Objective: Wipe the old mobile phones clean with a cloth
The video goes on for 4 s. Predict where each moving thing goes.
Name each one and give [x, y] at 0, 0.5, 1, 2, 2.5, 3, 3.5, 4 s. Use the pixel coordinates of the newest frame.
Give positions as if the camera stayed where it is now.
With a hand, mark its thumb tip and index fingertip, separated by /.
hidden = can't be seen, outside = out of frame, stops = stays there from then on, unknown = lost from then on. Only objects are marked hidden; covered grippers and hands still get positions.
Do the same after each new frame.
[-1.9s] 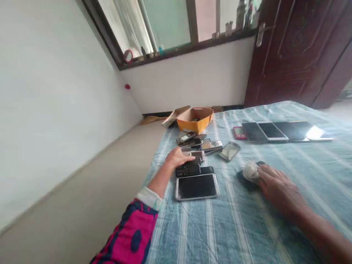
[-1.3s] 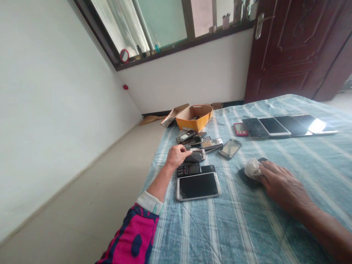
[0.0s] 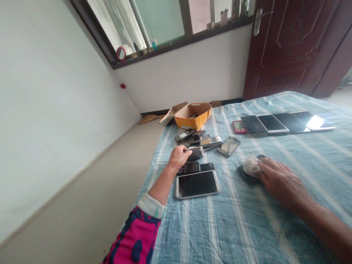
white wiping cloth: [251, 166] [243, 170] [254, 165] [259, 163] [262, 161] [253, 162] [249, 168] [248, 160]
left hand: [191, 152]/[190, 154] [186, 152]/[189, 151] [185, 152]/[188, 152] [252, 207]/[247, 204] [260, 202]/[250, 178] [256, 191]/[247, 172] [250, 184]/[247, 172] [254, 183]/[247, 169]
right hand: [260, 171]/[254, 165] [256, 174]/[243, 166] [262, 169]/[256, 165] [265, 169]/[261, 166] [268, 167]/[264, 164] [261, 169]/[255, 163] [255, 175]/[245, 167] [254, 167]/[247, 162]

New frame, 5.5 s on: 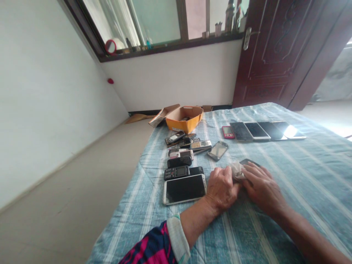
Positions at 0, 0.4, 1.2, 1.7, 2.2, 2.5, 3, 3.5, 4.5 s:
white wiping cloth: [237, 171] [244, 167] [233, 167] [233, 164] [242, 164] [247, 165] [251, 166] [256, 166] [242, 160]
left hand: [241, 185]/[233, 176] [244, 187]/[233, 176] [240, 188]/[234, 171] [238, 186]/[236, 164] [240, 185]/[243, 166] [240, 185]/[242, 167] stops
right hand: [244, 177]/[237, 171] [251, 170]/[246, 166] [240, 172]/[233, 167] [239, 169]/[234, 167] [246, 162]/[243, 162] [250, 159]/[248, 161] [254, 156]/[251, 161] [260, 157]/[257, 161] [245, 164]/[243, 163]

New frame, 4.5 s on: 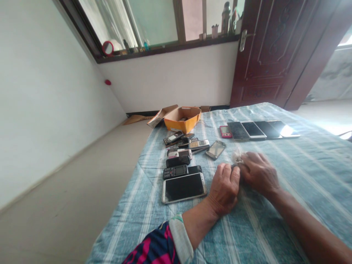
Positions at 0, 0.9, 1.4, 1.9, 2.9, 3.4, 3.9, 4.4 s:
white wiping cloth: [239, 158] [246, 162] [235, 155] [239, 157] [244, 154] [247, 157] [247, 158] [233, 159]
right hand: [241, 162]/[240, 161] [251, 159]/[247, 159] [247, 163]/[240, 159] [253, 162]/[242, 157] [259, 162]/[250, 158] [261, 164]/[250, 159] [263, 163]/[253, 158] [245, 167]/[234, 164]

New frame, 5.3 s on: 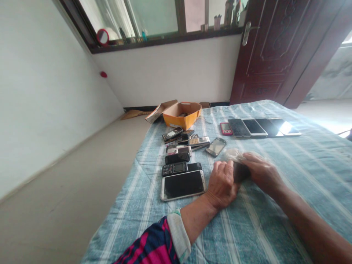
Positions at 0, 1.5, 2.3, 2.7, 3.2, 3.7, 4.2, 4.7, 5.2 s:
white wiping cloth: [235, 155] [246, 164] [254, 161] [246, 167] [251, 165] [248, 171] [251, 161] [249, 164] [244, 163]
left hand: [238, 182]/[235, 162] [235, 181]/[231, 164] [236, 182]/[230, 163] [232, 181]/[230, 167] [237, 182]/[231, 168] [233, 179]/[229, 167] [236, 183]/[231, 167] [235, 181]/[231, 169] [239, 182]/[233, 170]
right hand: [250, 165]/[237, 162] [241, 178]/[226, 171] [247, 173]/[233, 166] [238, 181]/[225, 180] [249, 176]/[241, 176] [236, 182]/[229, 186] [250, 169]/[240, 167] [242, 181]/[228, 170] [241, 177]/[225, 173]

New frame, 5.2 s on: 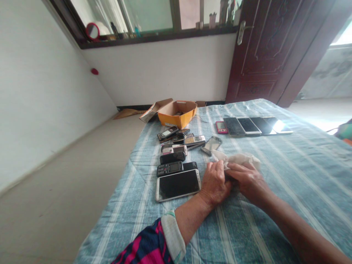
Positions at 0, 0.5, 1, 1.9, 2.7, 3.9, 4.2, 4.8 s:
white wiping cloth: [239, 161] [233, 155] [231, 152] [231, 152] [250, 156] [231, 170] [230, 168] [234, 169]
black touchscreen smartphone: [229, 172] [230, 171] [233, 170] [236, 168] [233, 167] [235, 160] stops
left hand: [234, 180]/[228, 169] [232, 180]/[228, 163] [233, 178]/[232, 159] [233, 180]/[230, 164] [235, 182]/[226, 170] [229, 173]/[231, 165] [224, 166]/[226, 162] [226, 166]/[227, 163]
right hand: [236, 176]/[220, 172] [234, 166]/[220, 164] [236, 160]/[226, 157] [249, 156]/[242, 154] [253, 162]/[250, 166] [231, 168]/[227, 162] [232, 166]/[227, 163] [234, 163]/[231, 160]

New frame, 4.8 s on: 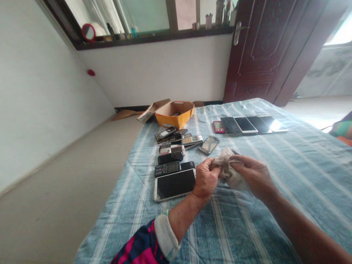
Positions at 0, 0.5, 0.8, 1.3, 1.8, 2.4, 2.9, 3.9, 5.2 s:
white wiping cloth: [230, 168] [232, 167] [231, 168] [234, 169] [231, 167] [230, 171] [228, 176] [228, 170] [229, 167]
left hand: [223, 166]/[224, 163] [227, 167]/[231, 170] [235, 170]/[232, 169] [230, 167]/[230, 169] [225, 162]/[225, 163] [232, 168]/[235, 167] [238, 173]/[238, 184] [228, 163]/[229, 171] [236, 175]/[231, 164]
right hand: [231, 162]/[228, 159] [234, 162]/[233, 154] [234, 162]/[232, 153] [234, 162]/[233, 155] [237, 158]/[238, 151] [234, 173]/[224, 160] [233, 177]/[228, 172] [237, 166]/[234, 170] [232, 163]/[234, 165]

